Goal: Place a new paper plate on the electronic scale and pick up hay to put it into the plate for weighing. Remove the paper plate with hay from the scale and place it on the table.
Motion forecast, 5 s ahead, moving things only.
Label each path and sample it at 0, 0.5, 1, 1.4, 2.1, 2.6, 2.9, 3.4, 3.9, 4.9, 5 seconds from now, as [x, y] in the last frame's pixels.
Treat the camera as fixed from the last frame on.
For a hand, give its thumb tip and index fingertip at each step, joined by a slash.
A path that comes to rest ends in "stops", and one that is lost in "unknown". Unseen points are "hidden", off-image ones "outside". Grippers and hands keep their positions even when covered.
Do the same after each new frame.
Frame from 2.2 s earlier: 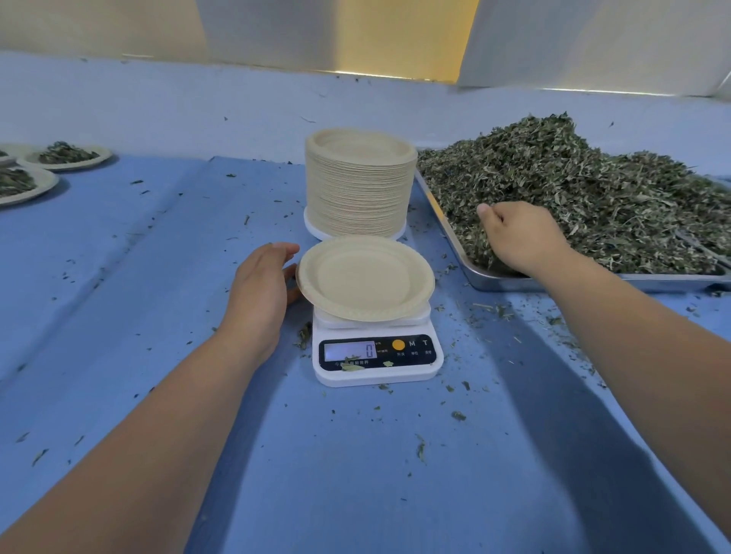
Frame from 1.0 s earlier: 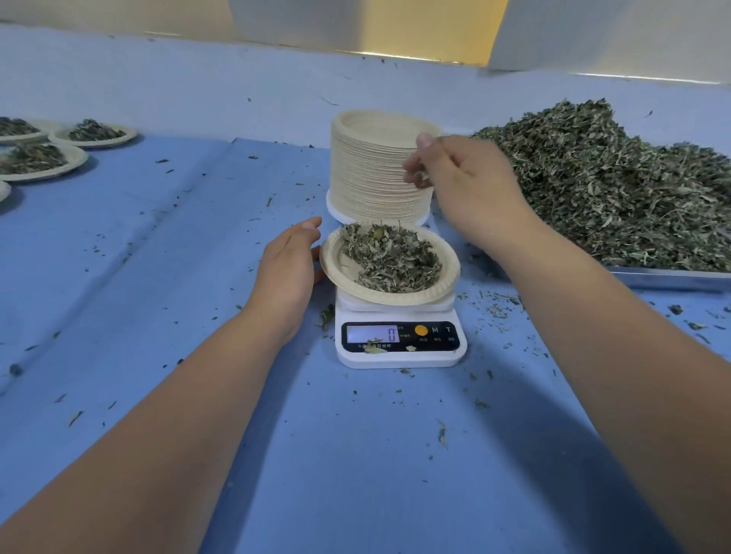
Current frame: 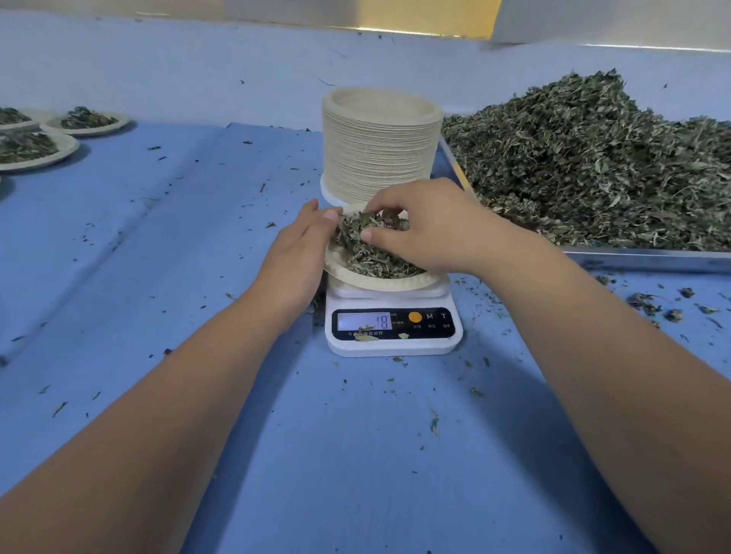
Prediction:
beige paper plate: [384, 251] [384, 251] [384, 251] [384, 251] [384, 246] [318, 228] [160, 248] outside outside outside outside
handful of hay: [377, 248] [377, 248] [377, 248] [377, 248] [381, 245] [307, 228] [143, 251] outside outside outside outside
small clump of hay: [385, 226] [387, 178] [436, 156] hidden hidden hidden hidden hidden hidden hidden hidden
left hand: [329, 210]/[339, 198] [329, 208]/[343, 197] [317, 208]/[330, 189] [317, 209]/[331, 191] [320, 206]/[331, 194] [253, 200]/[267, 190] [55, 244]/[74, 220] outside outside outside outside
right hand: [362, 228]/[364, 211] [380, 168]/[380, 156] [431, 144]/[432, 135] [511, 192]/[515, 191] [435, 231]/[440, 225] [351, 238]/[358, 242] [134, 298]/[168, 265] outside outside outside outside

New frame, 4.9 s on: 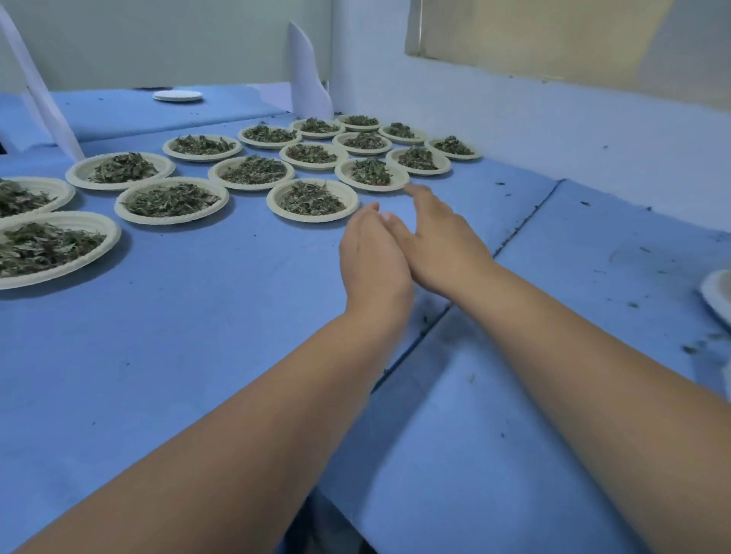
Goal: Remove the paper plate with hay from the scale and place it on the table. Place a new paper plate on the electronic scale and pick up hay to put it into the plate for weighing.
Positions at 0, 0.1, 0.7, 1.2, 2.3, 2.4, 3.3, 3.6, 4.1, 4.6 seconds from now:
left hand: [375, 220]/[379, 200] [419, 217]/[429, 201] outside outside outside outside outside outside [700, 363]/outside [697, 361]/outside
right hand: [387, 207]/[408, 184] [436, 210]/[456, 184] outside outside outside outside outside outside outside outside

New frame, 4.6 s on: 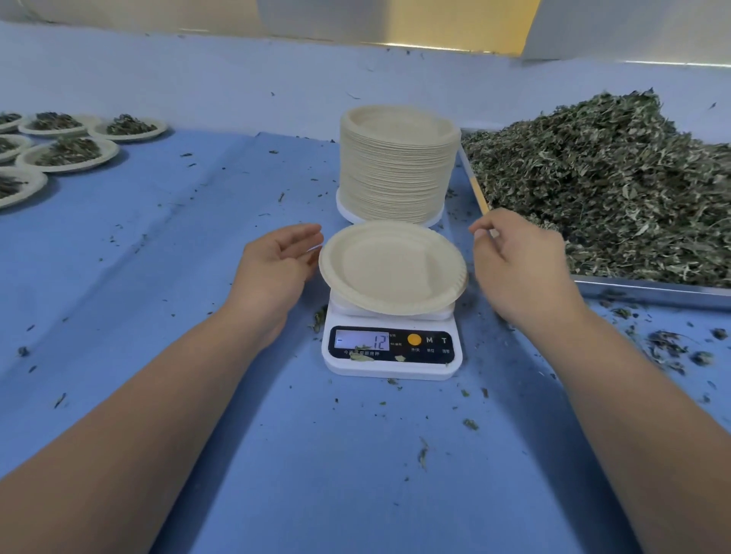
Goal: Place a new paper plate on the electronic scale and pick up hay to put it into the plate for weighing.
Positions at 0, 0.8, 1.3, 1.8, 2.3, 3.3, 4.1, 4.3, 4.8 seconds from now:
handful of hay: hidden hidden hidden hidden hidden [518, 170] [375, 266] stops
left hand: [306, 266]/[318, 229] [302, 235]/[325, 228] [335, 237]/[355, 218] [455, 357]/[444, 358] [459, 355]/[443, 366] [309, 221]/[318, 200] [319, 226]/[339, 218] stops
right hand: [488, 228]/[474, 233] [493, 232]/[520, 229] [495, 234]/[519, 235] [489, 242]/[519, 268] [493, 242]/[519, 269] [500, 157]/[518, 200] [508, 193]/[500, 210] [498, 203]/[490, 207] [509, 240]/[505, 253]

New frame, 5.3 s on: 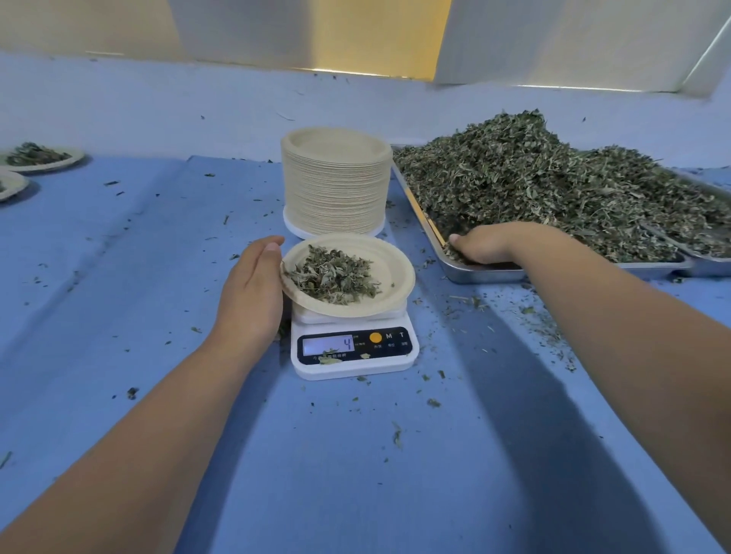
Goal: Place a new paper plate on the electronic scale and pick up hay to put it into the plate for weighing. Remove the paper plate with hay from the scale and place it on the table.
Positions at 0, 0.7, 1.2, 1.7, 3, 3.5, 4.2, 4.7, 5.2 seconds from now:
beige paper plate: [347, 274] [347, 274] [347, 274] [347, 274] [347, 274] [347, 274] [304, 273] outside outside
handful of hay: [331, 275] [331, 275] [331, 275] [331, 275] [331, 275] [331, 275] [291, 273] outside outside
small handful of hay: hidden hidden [447, 228] [346, 218] [363, 272] [363, 272] [320, 270] outside outside
left hand: [264, 245]/[285, 234] [265, 247]/[285, 238] [264, 247]/[285, 240] [264, 246]/[286, 241] [269, 248]/[288, 242] [275, 247]/[292, 242] [245, 243]/[253, 247] outside outside
right hand: [449, 237]/[467, 240] [428, 235]/[459, 257] [438, 226]/[466, 246] [325, 186]/[359, 226] [430, 240]/[425, 242] [413, 233]/[411, 239] [353, 240]/[366, 248] outside/[48, 397] outside

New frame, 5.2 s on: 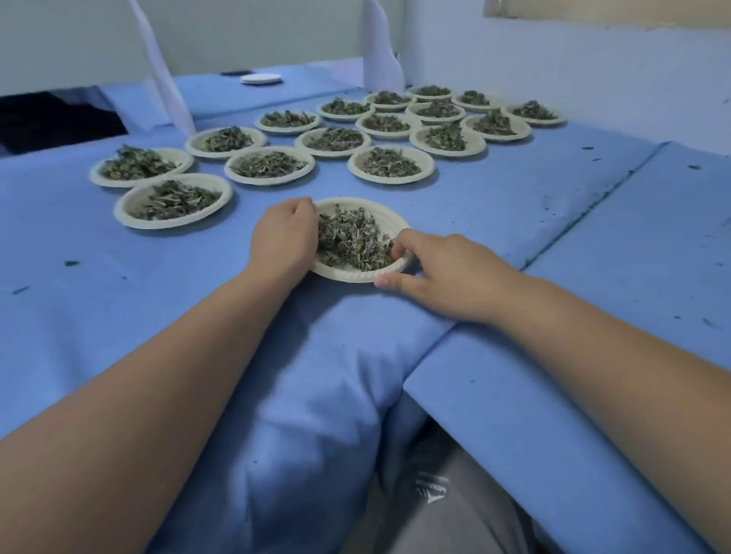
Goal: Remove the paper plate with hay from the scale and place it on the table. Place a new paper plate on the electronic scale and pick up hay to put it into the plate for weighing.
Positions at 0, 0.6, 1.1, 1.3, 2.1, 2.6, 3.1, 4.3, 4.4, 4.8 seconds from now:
beige paper plate: [354, 239] [317, 196] [322, 196] [322, 196] hidden hidden hidden hidden hidden hidden
handful of hay: [346, 238] [313, 195] [315, 195] [315, 195] hidden hidden hidden hidden hidden hidden
small handful of hay: [368, 242] [328, 196] [333, 196] [333, 196] hidden hidden hidden hidden hidden hidden
left hand: [303, 203]/[313, 212] [298, 207]/[306, 216] [392, 207]/[406, 187] [512, 197]/[533, 183] outside outside outside outside outside outside
right hand: [376, 277]/[396, 257] [328, 221]/[357, 208] [401, 213]/[400, 190] [519, 211]/[513, 181] outside outside outside outside outside outside

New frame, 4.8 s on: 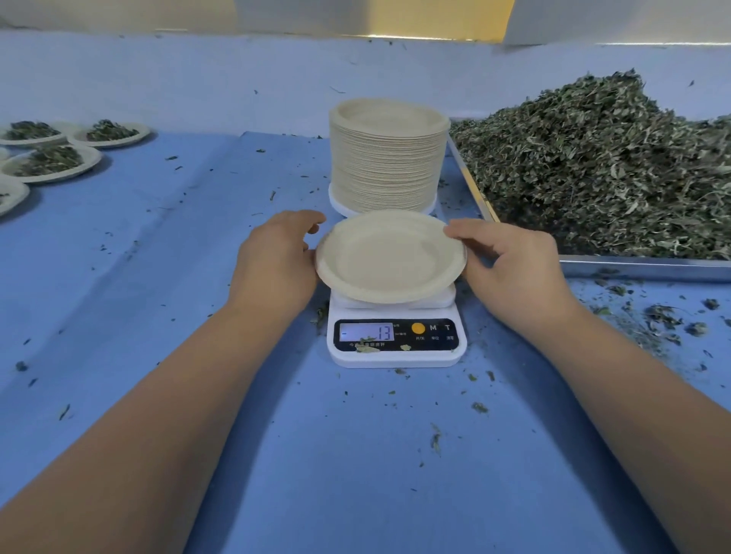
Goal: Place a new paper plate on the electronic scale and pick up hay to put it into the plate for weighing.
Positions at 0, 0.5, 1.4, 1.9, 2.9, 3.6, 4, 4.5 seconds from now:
left hand: [311, 248]/[316, 215] [294, 217]/[316, 217] [308, 215]/[332, 201] [326, 206]/[350, 192] [310, 202]/[332, 195] [309, 208]/[327, 197] stops
right hand: [464, 248]/[451, 227] [495, 242]/[468, 213] [474, 239]/[479, 211] [504, 189]/[499, 195] [504, 198]/[509, 201] [503, 199]/[521, 182] [533, 163]/[553, 144] [512, 183]/[534, 182]

